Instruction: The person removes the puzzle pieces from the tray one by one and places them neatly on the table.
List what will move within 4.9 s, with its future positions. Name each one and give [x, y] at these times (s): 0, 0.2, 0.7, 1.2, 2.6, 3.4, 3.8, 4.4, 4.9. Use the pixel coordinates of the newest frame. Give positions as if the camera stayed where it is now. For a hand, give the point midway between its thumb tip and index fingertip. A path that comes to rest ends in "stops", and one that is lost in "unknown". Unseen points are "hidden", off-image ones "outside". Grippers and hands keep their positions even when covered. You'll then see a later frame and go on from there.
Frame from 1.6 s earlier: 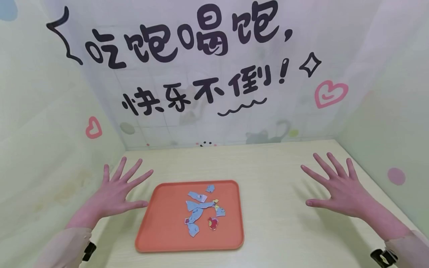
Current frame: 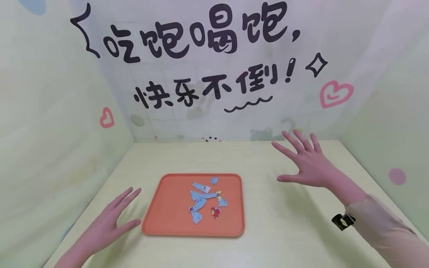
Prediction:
left hand: [135, 205] [133, 205] [138, 216] [140, 223] [140, 219] stops
right hand: [267, 160] [259, 159] [234, 161] [217, 159] [205, 180] [207, 184] [209, 184] [208, 182] [208, 179]

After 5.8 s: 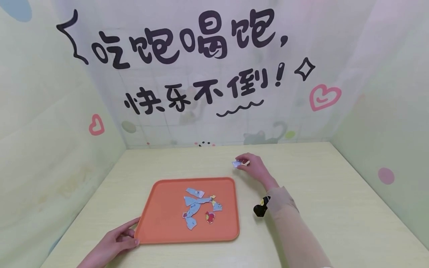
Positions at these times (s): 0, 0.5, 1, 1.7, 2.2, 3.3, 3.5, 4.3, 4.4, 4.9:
small star-shaped blue puzzle piece: [236, 164] [244, 166] [245, 169] stops
right hand: [229, 163] [237, 165] [238, 167] [238, 168] [238, 169] [238, 169] [238, 169] [219, 160] [213, 161] [191, 176]

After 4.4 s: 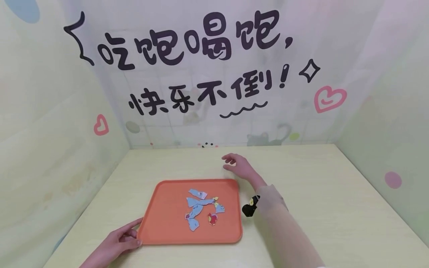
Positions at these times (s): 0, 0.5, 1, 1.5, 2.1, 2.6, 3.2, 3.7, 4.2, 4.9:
long blue and pink puzzle piece: [198, 194] [198, 194] [198, 194] [198, 193] [197, 195] [196, 196] [196, 195] [196, 196] [199, 192] [224, 171]
right hand: [216, 162] [194, 177] [193, 192] [193, 194] [194, 195] [194, 196] [194, 195] [194, 193] [198, 188] [224, 166]

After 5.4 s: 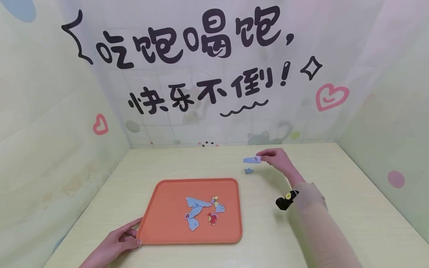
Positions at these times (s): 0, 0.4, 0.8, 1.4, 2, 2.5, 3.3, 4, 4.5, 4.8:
long blue and pink puzzle piece: [252, 160] [265, 162] [269, 168] stops
right hand: [251, 155] [264, 159] [267, 164] [265, 168] stops

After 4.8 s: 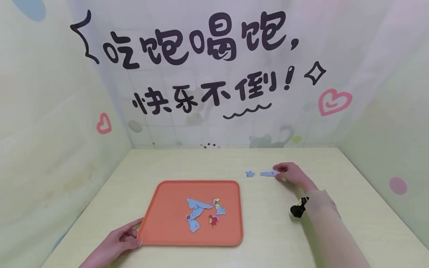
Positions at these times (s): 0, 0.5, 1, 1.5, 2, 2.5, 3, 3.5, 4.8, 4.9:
short narrow blue puzzle piece: [206, 206] [206, 206] [206, 206] [206, 206] [206, 206] [201, 205] [200, 205] [205, 194] [251, 170] [255, 168]
right hand: [266, 171] [246, 157] [217, 163] [197, 178] [193, 201] [194, 205] [194, 204] [197, 195] [241, 169] [245, 168]

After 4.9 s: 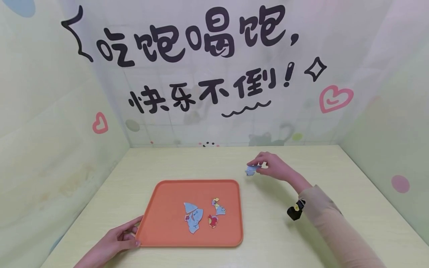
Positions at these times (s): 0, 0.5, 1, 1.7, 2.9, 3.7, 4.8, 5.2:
short narrow blue puzzle piece: [254, 167] [270, 163] [283, 166] [289, 171] stops
right hand: [244, 168] [262, 163] [274, 165] [280, 170] [280, 172] [280, 172] [246, 159] [219, 161]

